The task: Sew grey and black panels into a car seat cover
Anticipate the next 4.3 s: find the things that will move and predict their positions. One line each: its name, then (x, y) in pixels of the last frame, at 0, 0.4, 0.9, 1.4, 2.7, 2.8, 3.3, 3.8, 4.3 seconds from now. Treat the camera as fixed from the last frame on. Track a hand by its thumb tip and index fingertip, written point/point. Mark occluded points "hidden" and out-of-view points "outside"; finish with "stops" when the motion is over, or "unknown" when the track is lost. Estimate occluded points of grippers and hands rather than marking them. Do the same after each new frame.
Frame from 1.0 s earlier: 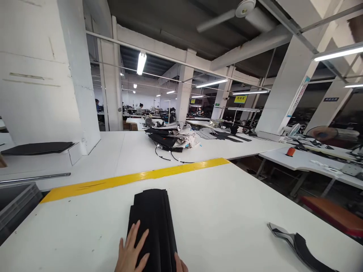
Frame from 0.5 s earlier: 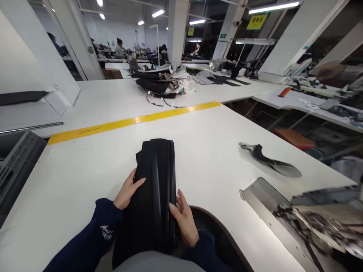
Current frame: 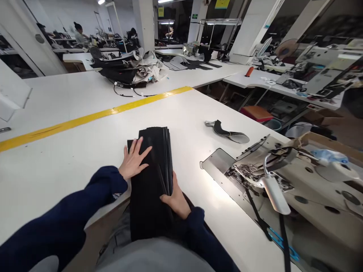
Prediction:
stack of black panels: (151, 185) (158, 182) (138, 167) hidden (174, 154) (164, 162) (157, 168) (167, 166) (172, 164)
left hand: (148, 164)/(152, 149) (162, 171)/(170, 156) (144, 141)/(146, 142) unknown
right hand: (161, 195)/(173, 170) (185, 168)/(185, 158) (153, 181)/(148, 190) (156, 183)/(152, 190) (196, 151)/(188, 154) (184, 168)/(184, 164) (151, 191)/(155, 185) (157, 192)/(162, 186) (166, 192)/(168, 185)

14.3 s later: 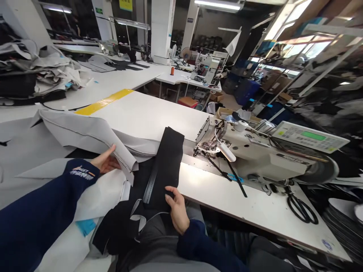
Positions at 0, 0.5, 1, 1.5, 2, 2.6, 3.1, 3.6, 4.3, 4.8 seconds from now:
black panel with plastic edge strip: (165, 168) (181, 163) (159, 172) (151, 178) (152, 182) (154, 180) (150, 184) (166, 191) (164, 191) (173, 191)
grey and black seat cover: (85, 174) (88, 163) (90, 153) (85, 157) (87, 158) (118, 145) (110, 146) (126, 153) (129, 150) (135, 152)
right hand: (166, 194)/(165, 187) (166, 197)/(165, 187) (156, 201)/(152, 188) (172, 190)/(165, 178) (159, 192)/(154, 189) (163, 191)/(161, 190) (166, 180)/(164, 179) (178, 191)/(177, 188) (178, 189)/(177, 192) (185, 190)/(183, 194)

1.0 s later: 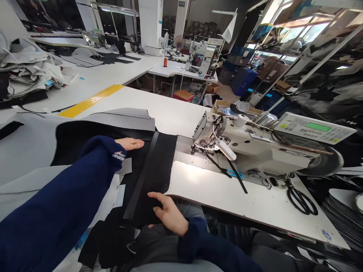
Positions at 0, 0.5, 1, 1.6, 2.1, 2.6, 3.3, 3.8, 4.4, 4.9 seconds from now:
black panel with plastic edge strip: (153, 178) (147, 182) (147, 187) (151, 184) (146, 189) (164, 195) (162, 195) (171, 194) (175, 195) (179, 200)
grey and black seat cover: (74, 162) (68, 167) (70, 169) (103, 151) (95, 153) (114, 159) (117, 156) (125, 157) (125, 156) (135, 156)
left hand: (144, 144)/(144, 141) (155, 158)/(157, 148) (156, 160)/(158, 151) (153, 151)/(158, 146) (163, 149)/(165, 140) (180, 148)/(180, 145) (181, 147)/(178, 148) (187, 148)/(185, 149) (190, 148)/(188, 149) (192, 169)/(192, 157)
right hand: (152, 210)/(147, 195) (169, 197)/(161, 183) (156, 197)/(151, 195) (160, 196)/(158, 194) (162, 183)/(161, 182) (176, 195)/(175, 191) (175, 193)/(175, 195) (183, 193)/(181, 196) (188, 192)/(187, 196) (187, 194)/(184, 191)

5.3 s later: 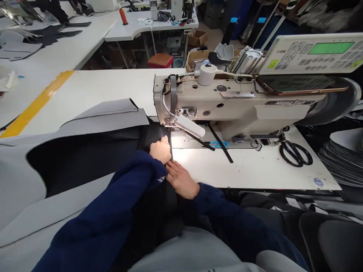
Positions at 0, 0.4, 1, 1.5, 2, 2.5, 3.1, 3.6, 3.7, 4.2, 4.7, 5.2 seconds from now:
black panel with plastic edge strip: (154, 193) (155, 193) (156, 186) (147, 185) (147, 185) (147, 185) (147, 185) (147, 185) (147, 185) (145, 182) (146, 186) (149, 187)
grey and black seat cover: (79, 166) (81, 166) (81, 166) (81, 167) (67, 156) (75, 157) (75, 157) (75, 157) (75, 157) (75, 157) (82, 150) (82, 153)
short black strap: (199, 141) (199, 141) (199, 141) (203, 128) (194, 137) (155, 167) (134, 198) (161, 173) (163, 169) (160, 136) (166, 131) (166, 129)
left hand: (165, 150)/(167, 137) (166, 150)/(168, 141) (169, 156)/(167, 148) (114, 170)/(116, 160) (119, 156)/(121, 150) (153, 143)/(156, 147) (138, 152)/(145, 155) (161, 168)/(162, 177) (162, 167)/(164, 173) (160, 137)/(159, 139) (163, 134)/(164, 136) (162, 128)/(163, 125)
right hand: (167, 177)/(162, 173) (170, 178)/(164, 171) (186, 153)/(180, 152) (195, 137)/(193, 136) (199, 143)/(198, 142) (163, 177)/(160, 174) (160, 200)/(151, 201) (166, 169)/(167, 173) (167, 166)/(167, 169) (172, 184)/(164, 176) (158, 184)/(156, 183) (158, 184)/(157, 184)

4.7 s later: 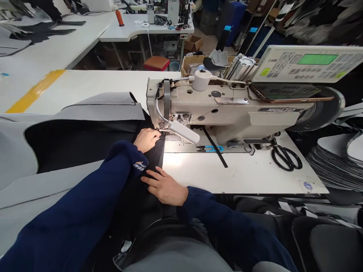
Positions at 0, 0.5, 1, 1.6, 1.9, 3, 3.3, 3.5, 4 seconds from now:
black panel with plastic edge strip: (139, 193) (142, 194) (147, 193) (147, 191) (149, 177) (151, 154) (151, 146) (149, 138) (151, 143)
grey and black seat cover: (71, 155) (71, 158) (71, 163) (72, 162) (72, 162) (72, 155) (76, 150) (77, 144) (78, 143)
left hand: (158, 138)/(158, 140) (156, 132)/(158, 129) (157, 131)/(158, 129) (160, 147)/(157, 136) (162, 164)/(163, 153) (160, 168)/(164, 156) (158, 162)/(162, 161) (159, 155)/(162, 155) (152, 168)/(159, 163)
right hand: (151, 191)/(149, 189) (151, 191)/(151, 191) (159, 190)/(159, 193) (167, 184)/(161, 183) (163, 210)/(162, 197) unknown

